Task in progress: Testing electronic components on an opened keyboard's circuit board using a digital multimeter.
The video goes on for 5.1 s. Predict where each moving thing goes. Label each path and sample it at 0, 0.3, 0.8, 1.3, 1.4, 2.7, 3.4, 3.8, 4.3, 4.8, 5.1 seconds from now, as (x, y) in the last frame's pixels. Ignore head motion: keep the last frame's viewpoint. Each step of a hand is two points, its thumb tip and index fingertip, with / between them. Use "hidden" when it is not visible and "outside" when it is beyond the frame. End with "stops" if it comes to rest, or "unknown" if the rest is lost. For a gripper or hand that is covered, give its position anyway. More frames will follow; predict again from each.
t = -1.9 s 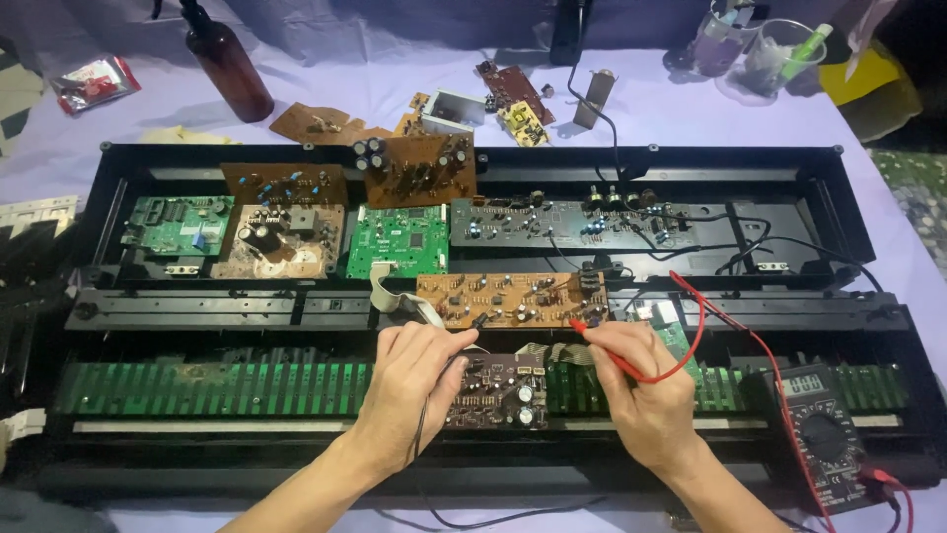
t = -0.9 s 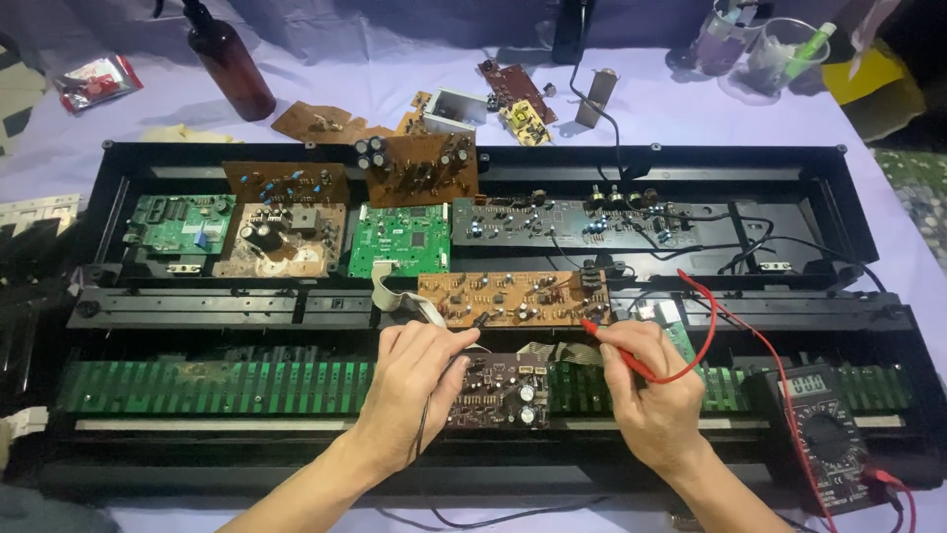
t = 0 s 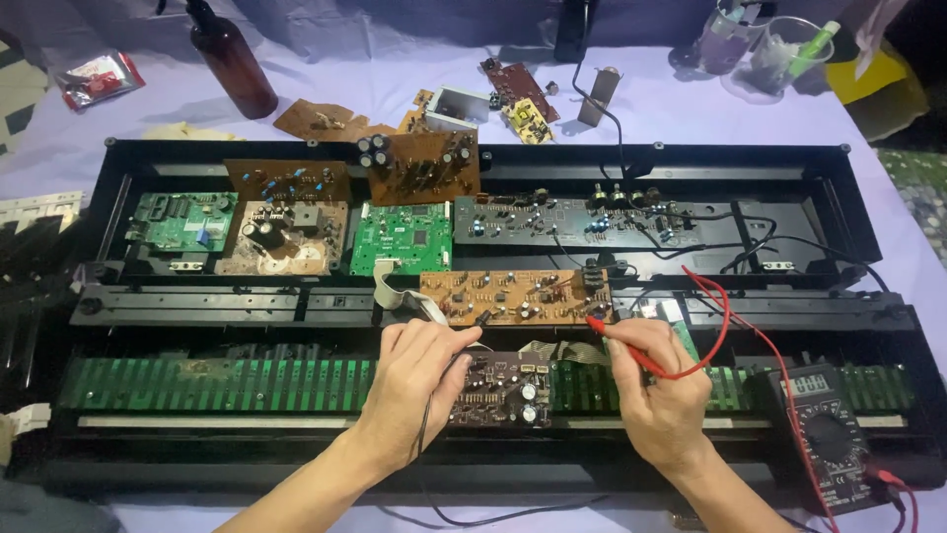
red multimeter probe: (624, 346) (626, 346) (625, 344) (614, 346) (612, 346) (601, 357) (601, 353) (601, 349) (608, 345) (610, 341) (592, 330)
right hand: (615, 341)/(609, 332) (618, 341)/(611, 332) (616, 339)/(608, 330) (604, 344)/(603, 332) (603, 344)/(600, 332) (585, 355)/(586, 340) (590, 354)/(589, 338) (591, 354)/(588, 337) (599, 347)/(592, 334) (603, 343)/(593, 326) (582, 336)/(572, 316)

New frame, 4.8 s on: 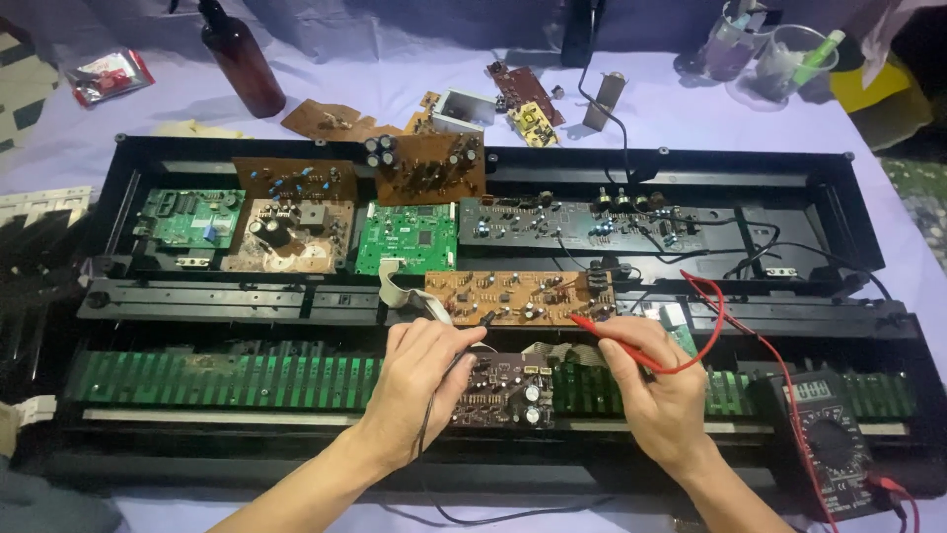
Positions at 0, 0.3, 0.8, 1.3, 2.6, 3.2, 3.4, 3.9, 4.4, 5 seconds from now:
red multimeter probe: (614, 342) (596, 331) (596, 330) (604, 339) (612, 376) (611, 382) (608, 387) (603, 381) (610, 373) (602, 356)
right hand: (607, 344)/(597, 327) (586, 336)/(577, 316) (591, 337)/(577, 321) (599, 344)/(589, 326) (622, 370)/(604, 374) (620, 372)/(609, 385) (613, 376)/(601, 390) (608, 373)/(594, 377) (619, 367)/(606, 371) (607, 356)/(598, 352)

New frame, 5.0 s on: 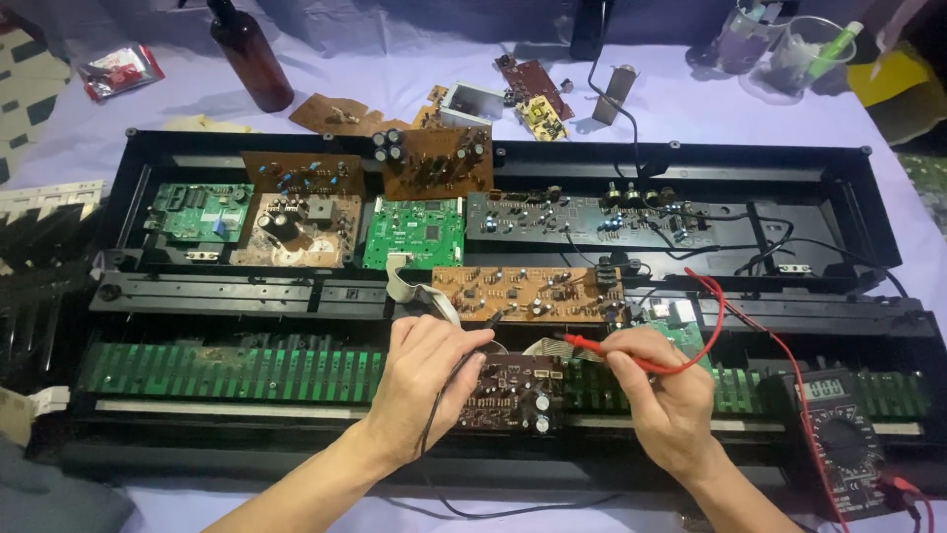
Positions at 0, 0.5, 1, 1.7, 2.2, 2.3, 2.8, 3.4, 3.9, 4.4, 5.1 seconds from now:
red multimeter probe: (611, 354) (609, 380) (608, 378) (608, 343) (596, 338) (598, 338) (597, 340) (602, 342) (598, 345) (600, 344) (605, 340)
right hand: (616, 354)/(607, 349) (620, 370)/(610, 379) (612, 372)/(607, 382) (613, 350)/(602, 333) (598, 353)/(586, 332) (601, 352)/(588, 332) (596, 354)/(585, 329) (609, 351)/(591, 331) (588, 354)/(578, 327) (590, 353)/(579, 324) (598, 347)/(588, 324)

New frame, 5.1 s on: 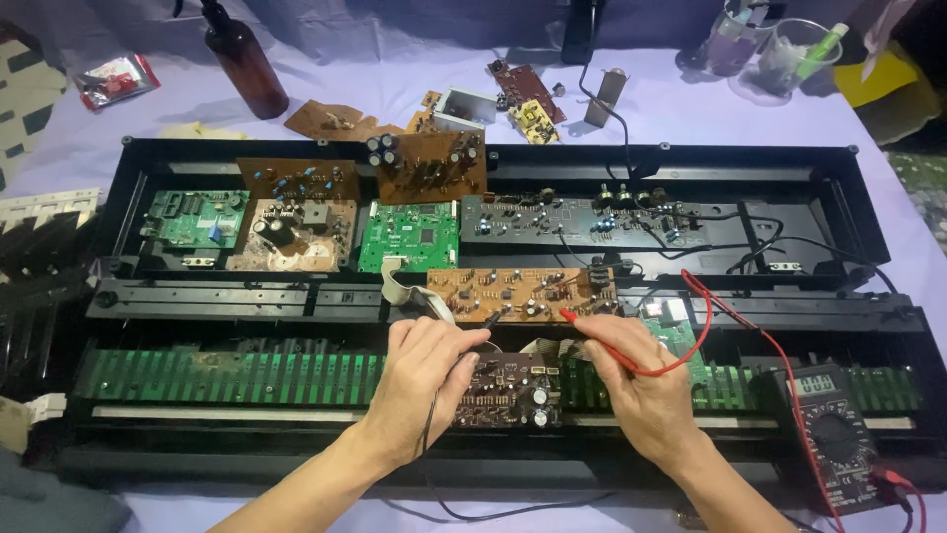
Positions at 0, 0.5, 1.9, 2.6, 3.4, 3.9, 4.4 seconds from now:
red multimeter probe: (598, 339) (587, 345) (587, 344) (587, 344) (586, 345) (584, 349) (569, 348)
right hand: (591, 346)/(580, 324) (579, 354)/(567, 328) (577, 353)/(564, 328) (578, 353)/(565, 328) (575, 354)/(562, 326) (583, 358)/(565, 336) (564, 363)/(551, 334)

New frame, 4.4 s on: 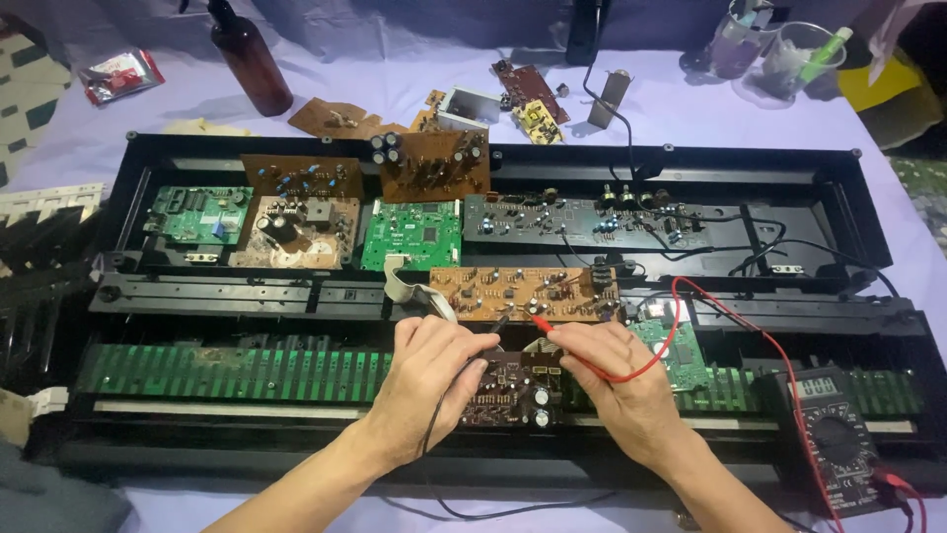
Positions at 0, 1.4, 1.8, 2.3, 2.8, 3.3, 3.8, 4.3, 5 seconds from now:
black multimeter probe: (481, 345) (445, 348) (444, 346) (446, 345) (451, 352) (468, 346) stops
left hand: (480, 363)/(494, 341) (449, 350)/(459, 355) (450, 351)/(460, 356) (456, 349)/(461, 352) (462, 352)/(469, 354) (477, 356)/(485, 343) stops

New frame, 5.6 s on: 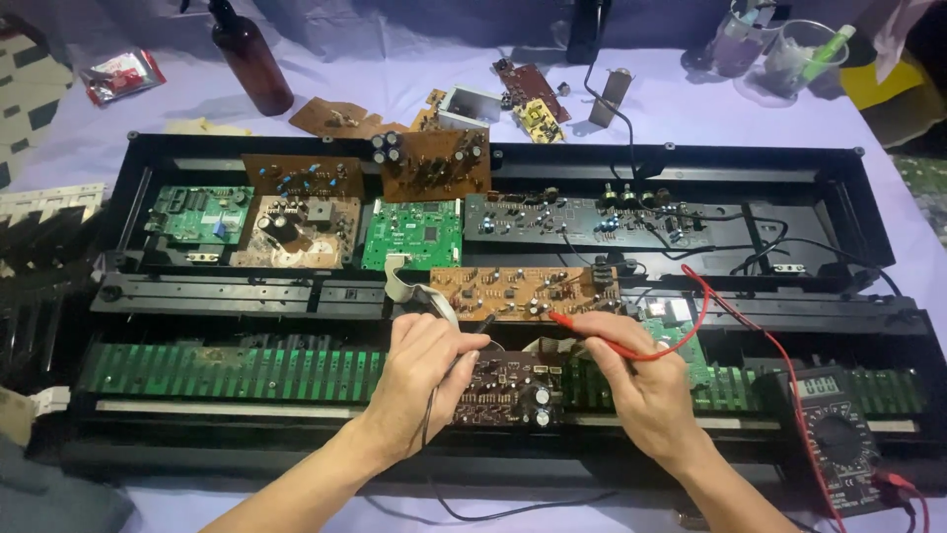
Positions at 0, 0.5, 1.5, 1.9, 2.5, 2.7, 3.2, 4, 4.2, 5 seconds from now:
red multimeter probe: (595, 336) (589, 334) (593, 340) (591, 343) (577, 343) (582, 346) stops
right hand: (597, 343)/(577, 323) (590, 343)/(572, 322) (593, 347)/(577, 326) (587, 352)/(574, 334) (573, 354)/(561, 336) (581, 353)/(566, 336) (587, 352)/(573, 334) (575, 356)/(568, 337) stops

